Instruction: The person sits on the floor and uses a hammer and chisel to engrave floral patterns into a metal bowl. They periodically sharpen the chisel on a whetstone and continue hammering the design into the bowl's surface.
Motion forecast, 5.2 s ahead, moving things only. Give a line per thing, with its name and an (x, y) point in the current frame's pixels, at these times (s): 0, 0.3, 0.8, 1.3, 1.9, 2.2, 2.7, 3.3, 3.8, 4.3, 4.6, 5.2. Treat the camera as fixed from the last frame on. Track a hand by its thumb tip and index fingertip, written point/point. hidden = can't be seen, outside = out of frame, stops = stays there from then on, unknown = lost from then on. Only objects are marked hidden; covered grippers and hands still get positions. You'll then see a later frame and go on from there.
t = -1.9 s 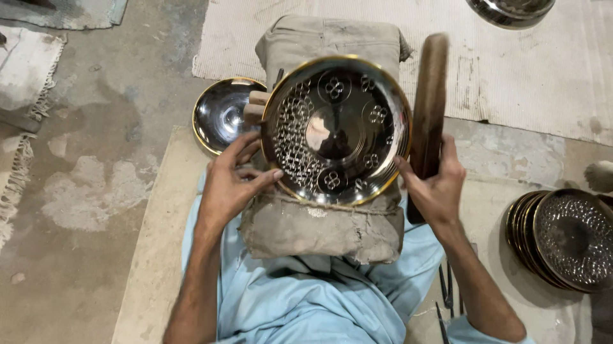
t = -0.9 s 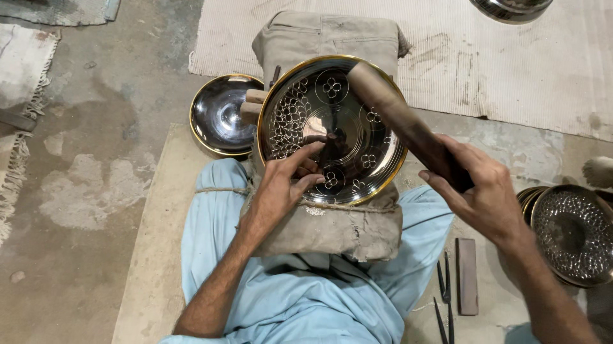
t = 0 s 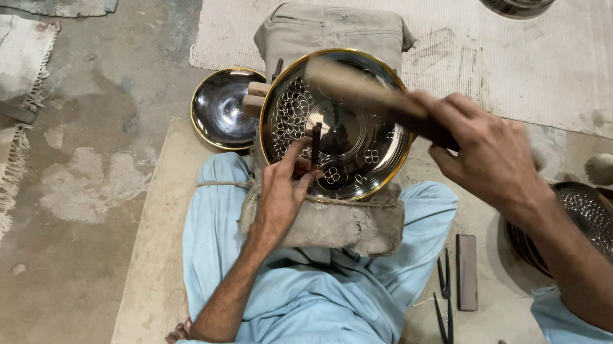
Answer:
long wooden mallet stick: (412, 112) (417, 109) (431, 133) (439, 134) (425, 143) (445, 137) (447, 201) (436, 162) (444, 138) (452, 141) (432, 120) (441, 163)
small dark metal chisel: (315, 145) (312, 145) (316, 147) (319, 150) (325, 150) (332, 162) (349, 183) (320, 153) (315, 152) (314, 149) (316, 147) (320, 149)
left hand: (315, 172)/(311, 137) (318, 173)/(307, 139) (322, 171)/(310, 136) (318, 171)/(315, 138) (330, 175)/(334, 141) (330, 178)/(342, 147) (326, 196)/(358, 167) (322, 178)/(318, 144) (319, 175)/(310, 142) (324, 175)/(308, 141) (324, 176)/(311, 143) (318, 165)/(318, 135)
right hand: (438, 145)/(419, 108) (441, 147)/(417, 97) (436, 155)/(417, 112) (441, 155)/(416, 116) (447, 182)/(442, 141) (438, 191)/(443, 149) (429, 221)/(448, 192) (443, 175)/(427, 142) (442, 149)/(416, 120) (449, 155)/(417, 125) (444, 148)/(419, 103) (462, 183)/(441, 145)

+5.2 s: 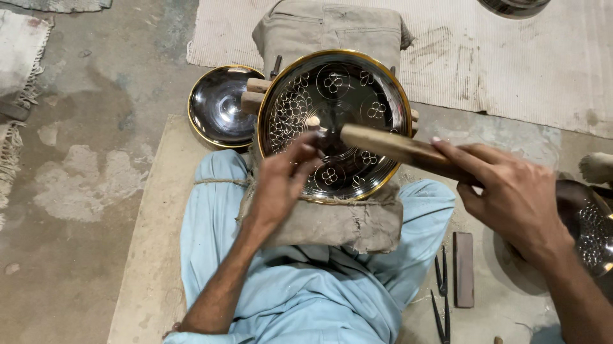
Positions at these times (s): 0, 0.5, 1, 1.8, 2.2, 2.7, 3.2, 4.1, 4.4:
long wooden mallet stick: (441, 162) (434, 137) (421, 141) (394, 96) (404, 99) (412, 100) (407, 99) (429, 119) (450, 150)
small dark metal chisel: (320, 146) (311, 134) (315, 137) (299, 136) (285, 144) (285, 143) (286, 144) (337, 143) (339, 148)
left hand: (318, 163)/(318, 133) (315, 157)/(308, 123) (313, 159)/(314, 125) (309, 153)/(295, 124) (303, 151)/(284, 136) (303, 149)/(281, 132) (303, 152)/(285, 137) (321, 162)/(336, 130) (319, 164)/(339, 132)
right hand: (461, 182)/(441, 144) (452, 187)/(456, 134) (439, 173)/(429, 127) (427, 130)/(406, 86) (393, 111)/(343, 84) (402, 108)/(351, 88) (386, 112)/(337, 83) (443, 164)/(454, 117) (437, 177)/(438, 146)

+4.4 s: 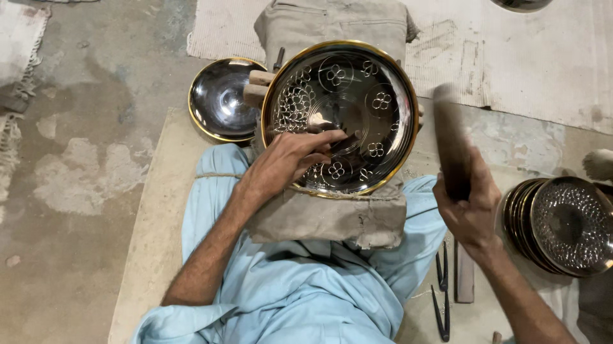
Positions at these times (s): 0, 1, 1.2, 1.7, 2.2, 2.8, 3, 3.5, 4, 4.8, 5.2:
long wooden mallet stick: (453, 148) (440, 94) (414, 112) (415, 93) (455, 113) (437, 100) (457, 113) (472, 138) (445, 144) (424, 163) (441, 133)
small dark metal chisel: (343, 144) (324, 124) (321, 124) (326, 125) (326, 128) (352, 121) (357, 126) (362, 134) (364, 140) (362, 143) (353, 127)
left hand: (323, 161)/(343, 129) (336, 142)/(324, 110) (335, 143)/(322, 111) (338, 143)/(327, 115) (336, 143)/(327, 114) (341, 138)/(351, 112) (349, 147)/(360, 115) (349, 156)/(370, 123) (349, 158)/(372, 127) (346, 150)/(374, 134) (341, 149)/(353, 114)
right hand: (439, 175)/(442, 143) (438, 161)/(461, 118) (438, 153)/(450, 108) (455, 122)/(433, 81) (461, 128)/(433, 92) (467, 155)/(467, 103) (467, 164)/(477, 117) (452, 188)/(473, 147) (439, 195)/(474, 156) (434, 203)/(443, 184) (456, 177)/(472, 141)

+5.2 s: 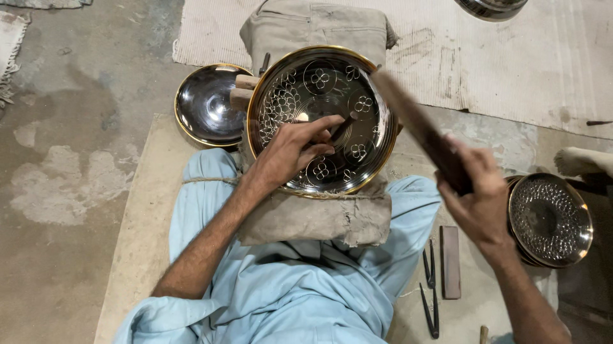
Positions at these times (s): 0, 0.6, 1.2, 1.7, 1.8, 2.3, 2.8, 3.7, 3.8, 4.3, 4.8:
long wooden mallet stick: (425, 134) (422, 79) (405, 91) (389, 67) (381, 65) (376, 71) (407, 116) (434, 188) (408, 155) (436, 129) (424, 116)
small dark metal chisel: (342, 129) (334, 119) (316, 118) (312, 119) (312, 120) (318, 120) (341, 127) (364, 161) (353, 137) (348, 133) (343, 125)
left hand: (331, 150)/(342, 117) (328, 141)/(334, 109) (324, 137)/(315, 107) (323, 137)/(308, 108) (322, 137)/(308, 108) (325, 139)/(313, 110) (334, 144)/(342, 111) (333, 158)/(364, 148) (330, 151)/(361, 132) (335, 151)/(350, 118) (333, 145)/(342, 112)
right hand: (441, 176)/(454, 140) (440, 130)/(437, 83) (416, 99)/(382, 67) (419, 93)/(402, 40) (425, 100)/(404, 44) (426, 106)/(399, 63) (439, 148)/(438, 105) (415, 183)/(427, 173) (419, 184)/(425, 167) (438, 165)/(451, 130) (440, 148)/(446, 108)

